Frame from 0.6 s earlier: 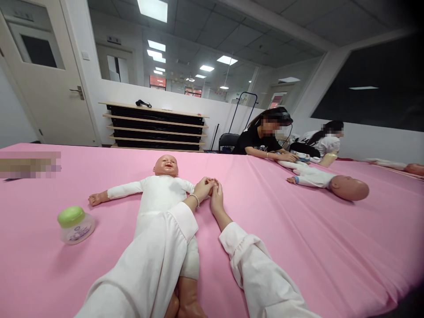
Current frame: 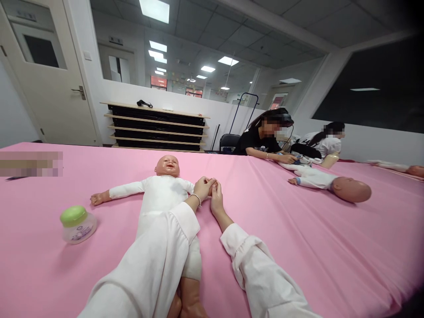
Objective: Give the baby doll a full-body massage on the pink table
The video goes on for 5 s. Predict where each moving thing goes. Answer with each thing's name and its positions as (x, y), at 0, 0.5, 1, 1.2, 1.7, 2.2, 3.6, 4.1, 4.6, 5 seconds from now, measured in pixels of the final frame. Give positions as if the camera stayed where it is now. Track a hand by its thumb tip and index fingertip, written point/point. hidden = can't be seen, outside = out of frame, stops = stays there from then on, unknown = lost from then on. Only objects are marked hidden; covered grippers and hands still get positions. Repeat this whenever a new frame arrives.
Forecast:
left hand: (214, 179)/(211, 184) (216, 186)/(213, 187) (210, 178)/(212, 184) (214, 183)/(212, 177) (142, 179)/(141, 167) (112, 200)/(109, 188) (124, 199)/(120, 185) (110, 196)/(116, 188) (111, 194)/(112, 184) (125, 199)/(115, 181)
right hand: (213, 183)/(211, 179) (219, 182)/(212, 185) (214, 184)/(210, 183) (223, 185)/(219, 185) (221, 190)/(221, 186) (220, 188)/(223, 183) (118, 186)/(114, 187) (113, 194)/(112, 195) (112, 195)/(107, 191) (118, 187)/(114, 189)

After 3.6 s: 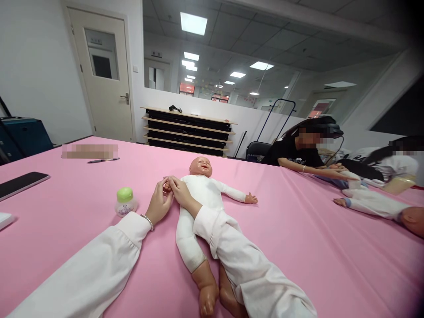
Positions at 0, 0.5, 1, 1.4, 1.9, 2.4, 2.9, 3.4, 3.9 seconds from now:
baby doll in a white bodysuit: (201, 198) (200, 199) (201, 200) (202, 199) (201, 200) (202, 199) (202, 200) (203, 203) (206, 205)
left hand: (171, 191)/(168, 178) (162, 186)/(164, 181) (162, 185)/(160, 177) (171, 191)/(163, 175) (161, 186)/(162, 179) (163, 185)/(161, 177) (168, 189)/(165, 178) (153, 188)/(144, 184) (164, 198)/(161, 182)
right hand: (169, 179)/(163, 180) (164, 185)/(161, 186) (163, 185)/(158, 182) (167, 180)/(162, 181) (162, 188)/(160, 187) (163, 185)/(160, 186) (167, 182)/(167, 188) outside/(173, 284) outside/(173, 298)

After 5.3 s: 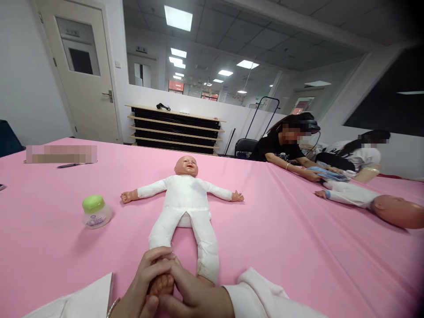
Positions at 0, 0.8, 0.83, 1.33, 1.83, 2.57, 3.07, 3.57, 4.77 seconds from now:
left hand: (155, 292)/(172, 264) (170, 298)/(179, 266) (170, 296)/(180, 266) (162, 274)/(177, 264) (169, 291)/(185, 262) (169, 288)/(181, 265) outside/(198, 294) (240, 313)/(260, 273) (233, 312)/(255, 284)
right hand: (159, 301)/(151, 280) (162, 296)/(151, 285) (163, 292)/(152, 286) (158, 316)/(147, 271) (168, 273)/(159, 284) (165, 304)/(154, 286) (225, 315)/(214, 280) (252, 301)/(246, 285) (247, 300)/(237, 263)

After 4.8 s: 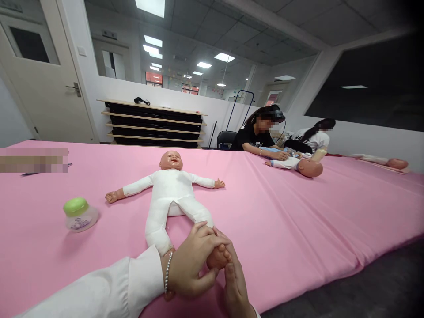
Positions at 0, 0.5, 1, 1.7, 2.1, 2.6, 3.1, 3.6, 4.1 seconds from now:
left hand: (215, 270)/(231, 246) (222, 262)/(223, 255) (215, 274)/(230, 258) (223, 280)/(231, 257) (225, 267)/(226, 258) (218, 280)/(235, 254) (216, 272)/(235, 251) (223, 263)/(232, 249) (217, 269)/(234, 246)
right hand: (226, 260)/(218, 235) (206, 265)/(212, 235) (224, 262)/(218, 237) (222, 263)/(217, 235) (212, 271)/(216, 236) (216, 268)/(221, 236) (226, 264)/(219, 236) (210, 264)/(217, 234) (227, 271)/(219, 236)

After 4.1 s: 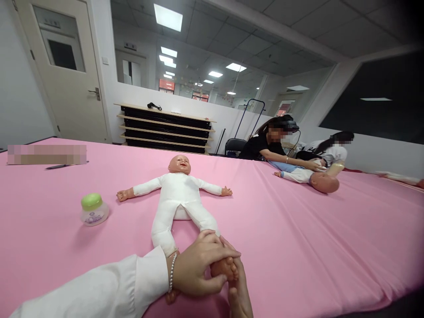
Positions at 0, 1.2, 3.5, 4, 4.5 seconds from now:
left hand: (223, 280)/(241, 257) (225, 281)/(241, 258) (230, 311)/(230, 282) (230, 311)/(230, 283) outside/(220, 299)
right hand: (233, 283)/(226, 245) (223, 271)/(223, 242) unknown

